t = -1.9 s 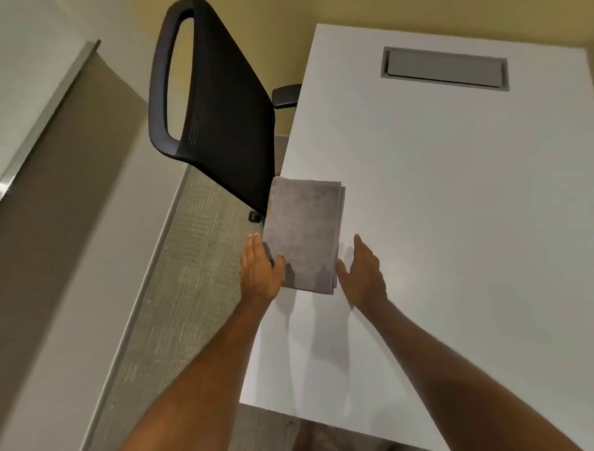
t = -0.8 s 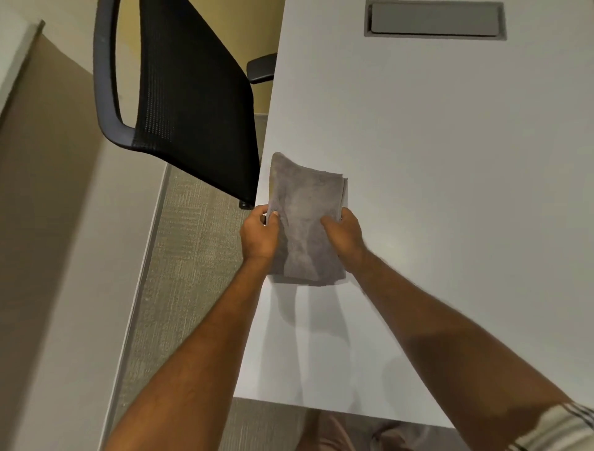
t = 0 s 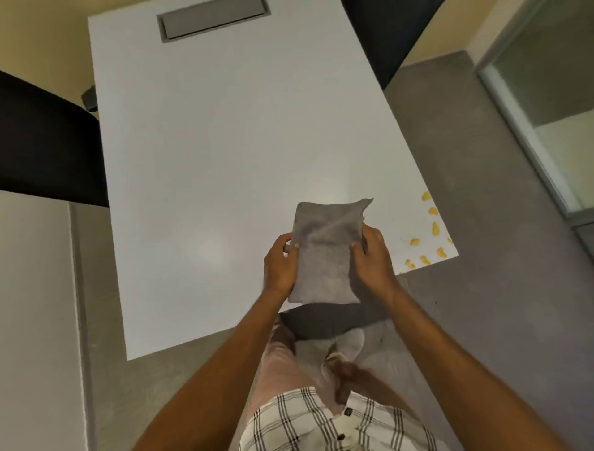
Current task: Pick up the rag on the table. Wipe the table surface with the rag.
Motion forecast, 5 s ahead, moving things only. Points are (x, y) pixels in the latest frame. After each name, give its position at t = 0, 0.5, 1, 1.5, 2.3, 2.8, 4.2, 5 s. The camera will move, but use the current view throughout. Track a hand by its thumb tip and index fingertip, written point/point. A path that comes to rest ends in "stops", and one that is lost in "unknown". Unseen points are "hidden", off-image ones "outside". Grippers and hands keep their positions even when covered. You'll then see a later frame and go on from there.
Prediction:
gray cloth rag: (327, 253) (327, 258) (329, 261) (396, 246) (386, 244) (429, 220) (444, 244) (375, 222)
left hand: (299, 242)/(296, 235) (306, 261)/(296, 252) (298, 260)/(298, 240) (311, 235)/(307, 214) (339, 210)/(332, 190) stops
right hand: (356, 241)/(355, 227) (339, 273)/(355, 247) (297, 255)/(320, 234) (378, 231)/(391, 217) (360, 238)/(377, 218) (416, 202)/(429, 189) (443, 225)/(451, 225) (350, 213)/(364, 193)

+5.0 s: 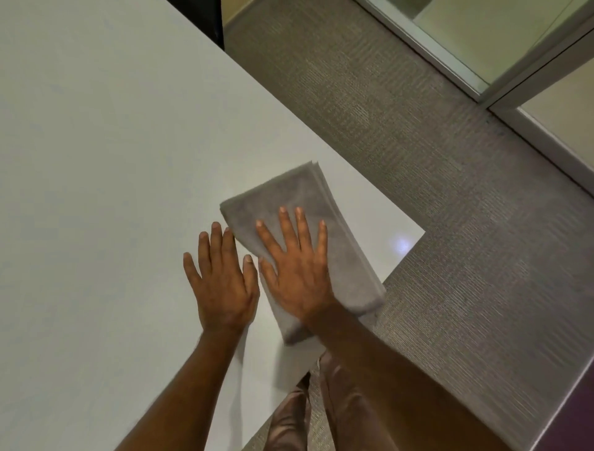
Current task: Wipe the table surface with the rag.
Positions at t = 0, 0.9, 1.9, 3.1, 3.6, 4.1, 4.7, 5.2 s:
gray cloth rag: (303, 251) (327, 291) (308, 146) (315, 324) (393, 236) (332, 265) (263, 130) (312, 145)
right hand: (263, 254)/(267, 215) (305, 318)/(313, 281) (274, 146)/(270, 118) (286, 340)/(301, 307) (377, 222)/(395, 197) (294, 274)/(296, 238) (226, 144)/(216, 117) (290, 143)/(289, 115)

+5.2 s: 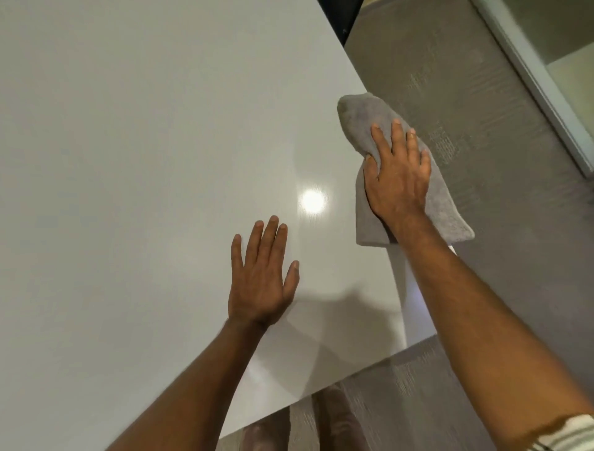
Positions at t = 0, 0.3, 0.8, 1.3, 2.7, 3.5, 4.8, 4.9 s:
gray cloth rag: (399, 175) (450, 296) (372, 347) (244, 415) (450, 309) (320, 394) (365, 364) (391, 346)
left hand: (290, 261)/(278, 226) (291, 262)/(276, 228) (292, 267)/(279, 233) (332, 305)/(338, 266) (357, 308)/(369, 272) (364, 314)/(374, 273) stops
right hand: (377, 166)/(387, 136) (438, 265)/(461, 241) (330, 336)/(367, 315) (219, 393)/(271, 397) (462, 302)/(488, 304) (325, 380)/(360, 384) (374, 347)/(414, 359) (397, 336)/(433, 345)

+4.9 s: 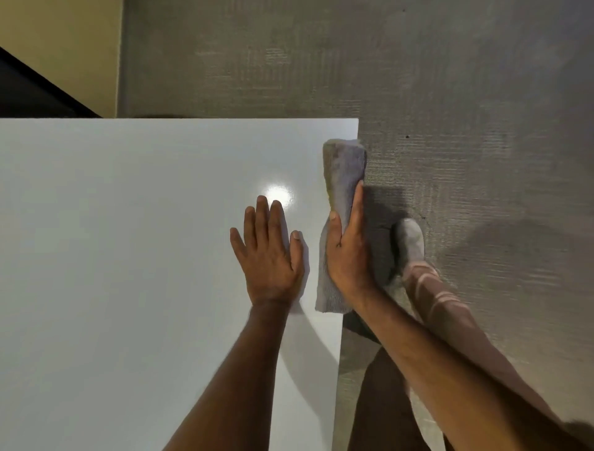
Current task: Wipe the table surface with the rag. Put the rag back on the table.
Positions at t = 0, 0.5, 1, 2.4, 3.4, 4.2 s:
gray cloth rag: (341, 223) (347, 139) (309, 124) (324, 110) (181, 133) (325, 132)
left hand: (291, 231)/(268, 204) (284, 218)/(247, 199) (225, 151)/(193, 152) (227, 153)/(195, 152) (230, 158)/(200, 157) (229, 147)/(200, 154)
right hand: (332, 214)/(362, 185) (336, 123)/(333, 94) (273, 121)/(259, 107) (306, 86)/(295, 71) (158, 125)/(151, 115) (332, 147)/(308, 115)

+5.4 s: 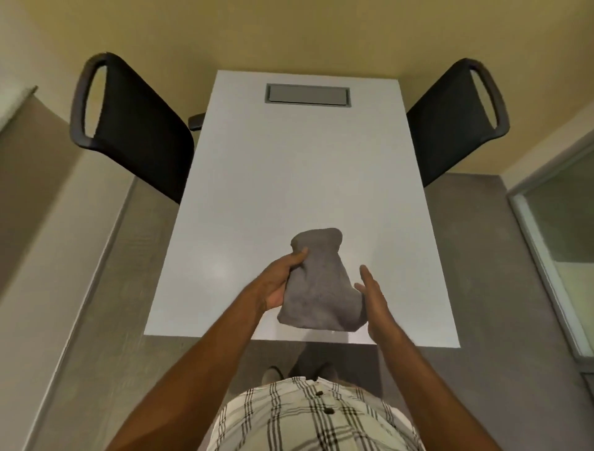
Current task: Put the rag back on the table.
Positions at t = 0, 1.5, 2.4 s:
gray cloth rag: (320, 282) (209, 218) (214, 179)
left hand: (308, 253)/(316, 262) (179, 211)/(180, 208) (195, 175)/(188, 164)
right hand: (363, 270)/(358, 276) (234, 218)/(233, 212) (235, 182)/(242, 168)

